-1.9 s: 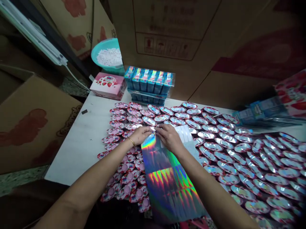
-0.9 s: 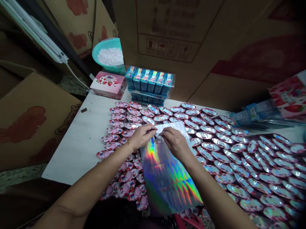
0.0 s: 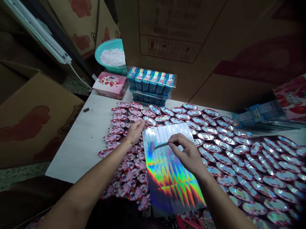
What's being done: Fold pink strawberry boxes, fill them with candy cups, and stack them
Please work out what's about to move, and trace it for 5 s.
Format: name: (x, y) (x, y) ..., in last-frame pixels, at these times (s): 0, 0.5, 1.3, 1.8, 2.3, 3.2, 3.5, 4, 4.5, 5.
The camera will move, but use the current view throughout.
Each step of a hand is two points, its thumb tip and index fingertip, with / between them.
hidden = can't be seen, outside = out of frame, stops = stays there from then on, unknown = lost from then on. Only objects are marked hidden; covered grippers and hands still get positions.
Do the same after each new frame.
holographic sticker sheet: (172, 167) (173, 166) (173, 166) (173, 166) (172, 165) (172, 163) (172, 163) (174, 166) (176, 166) (170, 159)
holographic sticker strip: (162, 146) (148, 118) (149, 113) (149, 113) (149, 113) hidden hidden hidden hidden hidden
holographic sticker strip: hidden hidden hidden hidden (157, 125) (135, 112) stops
left hand: (145, 121)/(148, 122) (144, 117)/(143, 120) (143, 113)/(143, 113) (149, 130)/(147, 128) (148, 125)/(150, 127) (132, 109)/(132, 109) (130, 108)/(130, 108) (147, 129)/(145, 128) (144, 130)/(146, 130) (143, 125)/(142, 118)
right hand: (172, 144)/(170, 147) (155, 118)/(155, 121) (158, 114)/(159, 112) (154, 132)/(151, 129) (163, 122)/(162, 125) (141, 114)/(139, 114) (151, 113)/(150, 113) (150, 131)/(148, 128) (157, 128)/(154, 130) (154, 123)/(153, 124)

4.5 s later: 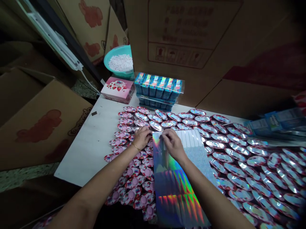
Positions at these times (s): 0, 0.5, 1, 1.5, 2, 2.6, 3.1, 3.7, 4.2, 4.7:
holographic sticker sheet: (183, 176) (177, 166) (181, 168) (181, 168) (181, 168) (181, 172) (182, 173) (189, 179) (186, 182) (187, 181)
holographic sticker strip: hidden (156, 133) (145, 127) (142, 110) (141, 115) (141, 115) (141, 115) (141, 115) (141, 115) hidden
holographic sticker strip: hidden hidden hidden hidden hidden hidden hidden hidden (163, 137) (139, 129)
left hand: (150, 136)/(152, 135) (149, 130)/(148, 123) (140, 127)/(140, 129) (139, 107)/(138, 109) (136, 106)/(134, 103) (150, 134)/(150, 129) (153, 132)/(152, 136) (159, 137)/(157, 141) (154, 135)/(153, 135) (135, 126)/(135, 132)
right hand: (163, 135)/(161, 137) (161, 130)/(160, 132) (152, 124)/(153, 123) (149, 112)/(147, 112) (150, 113)/(148, 111) (151, 133)/(150, 129) (158, 134)/(153, 129) (162, 141)/(158, 138) (170, 138)/(170, 139) (147, 129)/(147, 131)

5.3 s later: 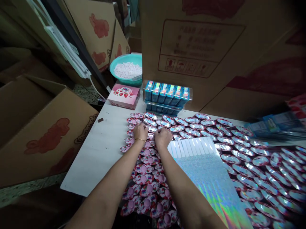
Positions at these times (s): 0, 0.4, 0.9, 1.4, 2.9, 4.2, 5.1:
holographic sticker sheet: (201, 183) (201, 183) (204, 188) (278, 216) hidden (281, 218) (273, 212)
left hand: (147, 126)/(146, 127) (145, 134)/(147, 129) (178, 166)/(171, 152) (212, 177)/(200, 154) unknown
right hand: (159, 131)/(160, 131) (166, 137)/(162, 134) (220, 161)/(221, 154) outside/(300, 151) unknown

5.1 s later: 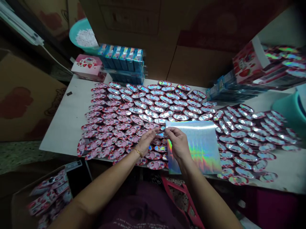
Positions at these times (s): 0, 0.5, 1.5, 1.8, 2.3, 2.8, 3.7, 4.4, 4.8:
holographic sticker strip: (162, 130) (151, 129) (155, 126) hidden hidden hidden hidden hidden hidden
holographic sticker strip: hidden hidden hidden hidden hidden hidden (180, 135) (144, 136) (144, 132)
left hand: (156, 131)/(160, 130) (143, 125)/(147, 129) (153, 124)/(153, 120) (168, 123)/(168, 124) (171, 127)/(172, 122) (171, 127)/(172, 123) (171, 127)/(172, 122) (138, 137)/(138, 140) (135, 133)/(136, 136)
right hand: (167, 130)/(166, 130) (158, 128)/(157, 128) (163, 126)/(161, 121) (175, 123)/(173, 121) (177, 127)/(173, 125) (176, 129)/(174, 126) (188, 135)/(185, 136) (148, 135)/(148, 137) (149, 132)/(149, 134)

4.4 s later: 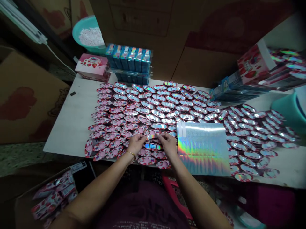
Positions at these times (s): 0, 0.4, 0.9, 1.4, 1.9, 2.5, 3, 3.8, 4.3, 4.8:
holographic sticker strip: (152, 136) (151, 132) (156, 126) (156, 126) (156, 126) hidden hidden hidden hidden hidden
holographic sticker strip: hidden hidden hidden hidden (203, 135) (157, 146) (161, 140) (169, 134) hidden hidden
left hand: (148, 136)/(148, 139) (144, 133)/(144, 135) (148, 132)/(148, 128) (181, 125)/(179, 124) (183, 123)/(180, 124) (154, 143)/(153, 143) (156, 139)/(156, 136) (163, 135)/(165, 131) (185, 126)/(183, 126) (182, 123)/(180, 124)
right hand: (158, 135)/(157, 137) (158, 132)/(158, 133) (168, 131)/(167, 130) (186, 126)/(184, 123) (212, 136)/(209, 137) (165, 146)/(165, 147) (168, 142)/(167, 143) (179, 143)/(174, 139) (196, 132)/(192, 129) (192, 128)/(189, 125)

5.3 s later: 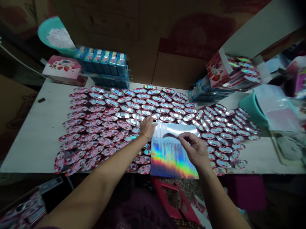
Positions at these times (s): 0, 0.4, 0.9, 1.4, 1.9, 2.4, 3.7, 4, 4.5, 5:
holographic sticker strip: (171, 135) (140, 152) (132, 155) (124, 146) (130, 139) hidden hidden hidden hidden hidden
holographic sticker strip: hidden hidden hidden hidden hidden hidden hidden hidden (155, 135) (122, 126)
left hand: (157, 122)/(155, 121) (134, 152)/(134, 149) (127, 157)/(126, 156) (117, 145)/(116, 139) (116, 144)/(118, 138) (162, 127)/(161, 126) (164, 126)/(161, 127) (163, 124)/(160, 125) (148, 128)/(152, 132) (118, 123)/(120, 123)
right hand: (180, 137)/(179, 139) (147, 154)/(148, 155) (137, 158)/(140, 159) (132, 146)/(131, 149) (148, 144)/(146, 143) (171, 127)/(168, 124) (168, 130)/(166, 126) (169, 132)/(166, 132) (163, 133)/(164, 135) (128, 129)/(128, 131)

